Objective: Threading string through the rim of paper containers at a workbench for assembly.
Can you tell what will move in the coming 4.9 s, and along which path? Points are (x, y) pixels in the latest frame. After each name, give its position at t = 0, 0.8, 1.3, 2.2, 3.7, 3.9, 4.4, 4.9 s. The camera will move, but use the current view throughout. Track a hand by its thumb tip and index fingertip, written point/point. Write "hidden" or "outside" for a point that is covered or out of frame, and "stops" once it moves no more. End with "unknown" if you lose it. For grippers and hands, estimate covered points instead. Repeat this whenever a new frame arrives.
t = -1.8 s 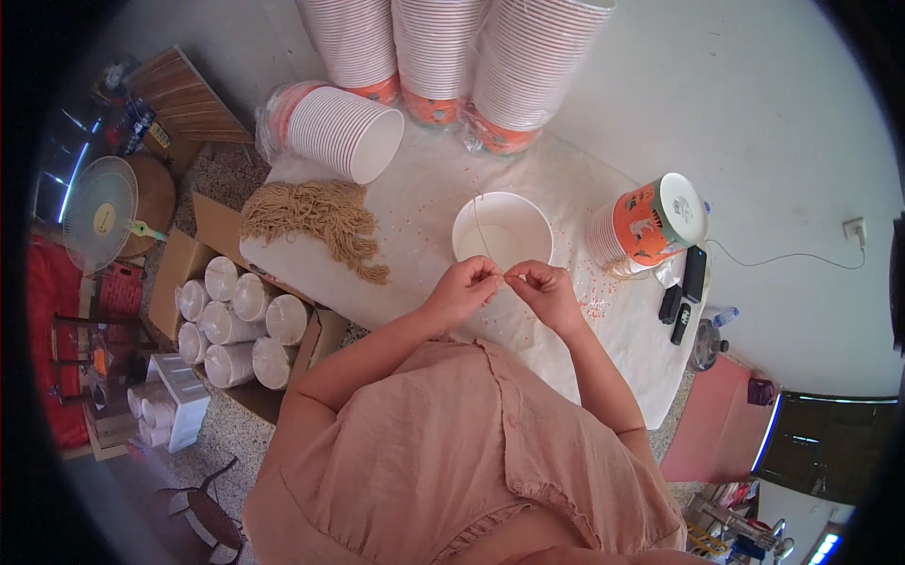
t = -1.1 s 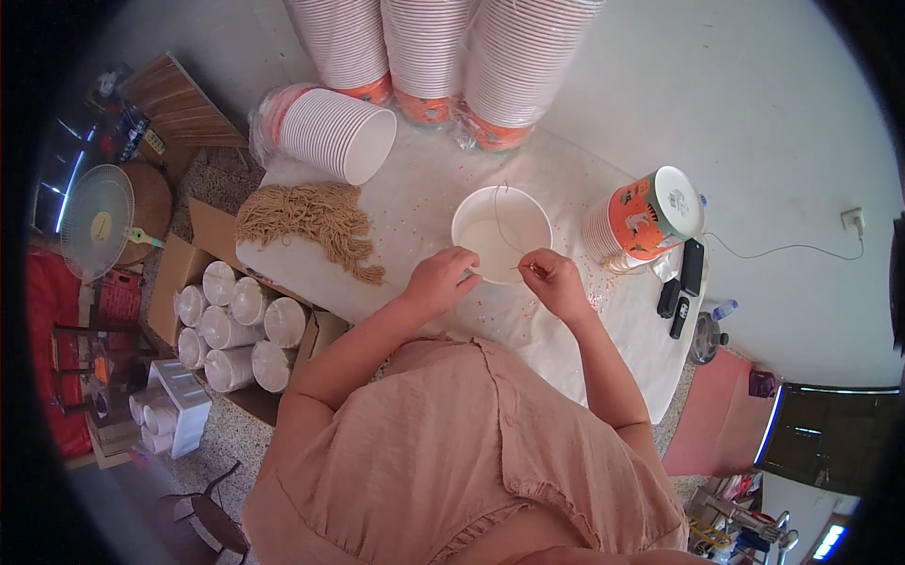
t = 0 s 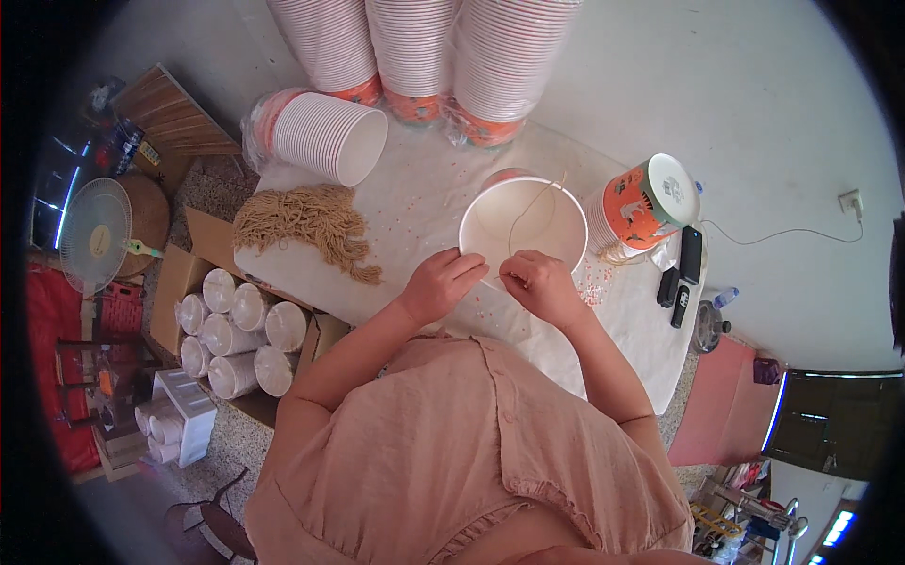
piece of tan string: (520, 218) (522, 233) (524, 232) (485, 268) (494, 259) (496, 250) (489, 253) (486, 266)
left hand: (472, 283)/(483, 269) (481, 273)/(487, 265) (482, 266)/(481, 254) (444, 223)/(442, 226) (488, 270)/(486, 267) (482, 261)/(482, 263) (477, 259)/(478, 264) (472, 265)/(475, 267)
right hand: (511, 278)/(513, 276) (504, 289)/(504, 282) (506, 275)/(510, 270) (498, 271)/(502, 261) (500, 254)/(497, 247) (506, 248)/(506, 240) (497, 264)/(498, 258) (503, 268)/(505, 263)

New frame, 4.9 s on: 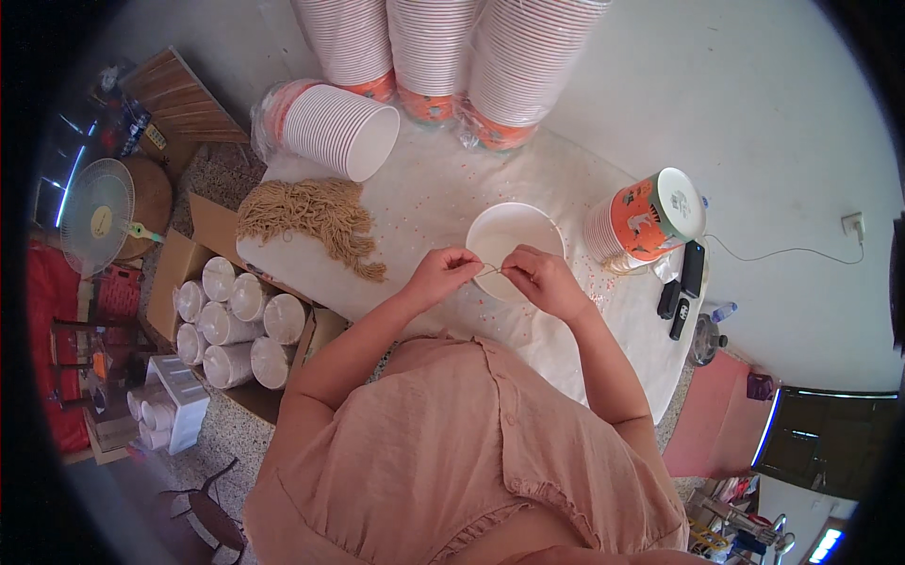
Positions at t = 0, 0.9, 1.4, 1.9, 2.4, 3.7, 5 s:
right hand: (511, 273)/(513, 268) (496, 269)/(496, 270) (491, 267)/(491, 274) (494, 266)/(495, 275) (488, 272)/(491, 265) (498, 270)/(499, 268) (501, 269)/(500, 264)

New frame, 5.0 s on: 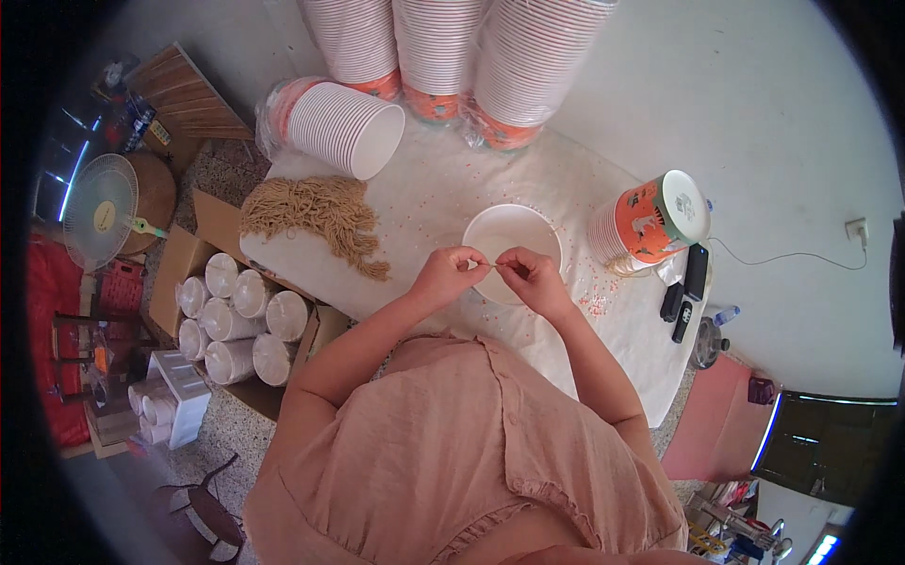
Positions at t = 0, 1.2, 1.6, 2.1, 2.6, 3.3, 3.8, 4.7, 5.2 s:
white and orange paper bucket: (512, 246) (512, 246) (511, 252) (511, 251) (509, 259) (530, 250) stops
piece of tan string: (495, 264) (490, 271) (498, 271) (496, 272) (506, 263) (532, 284) stops
left hand: (487, 269)/(484, 269) (469, 268)/(467, 264) (489, 273)/(489, 265) (479, 278)/(478, 272) (470, 275)/(469, 269) (475, 272)/(478, 268) (484, 282)/(486, 284) (487, 281)/(487, 285) (493, 290)/(494, 291)
right hand: (504, 269)/(503, 264) (510, 278)/(512, 275) (513, 277)/(512, 274) (510, 277)/(511, 276) (535, 268)/(534, 265) (509, 322)/(499, 295) (499, 334)/(492, 323) (501, 315)/(503, 309) (496, 306)/(496, 303)

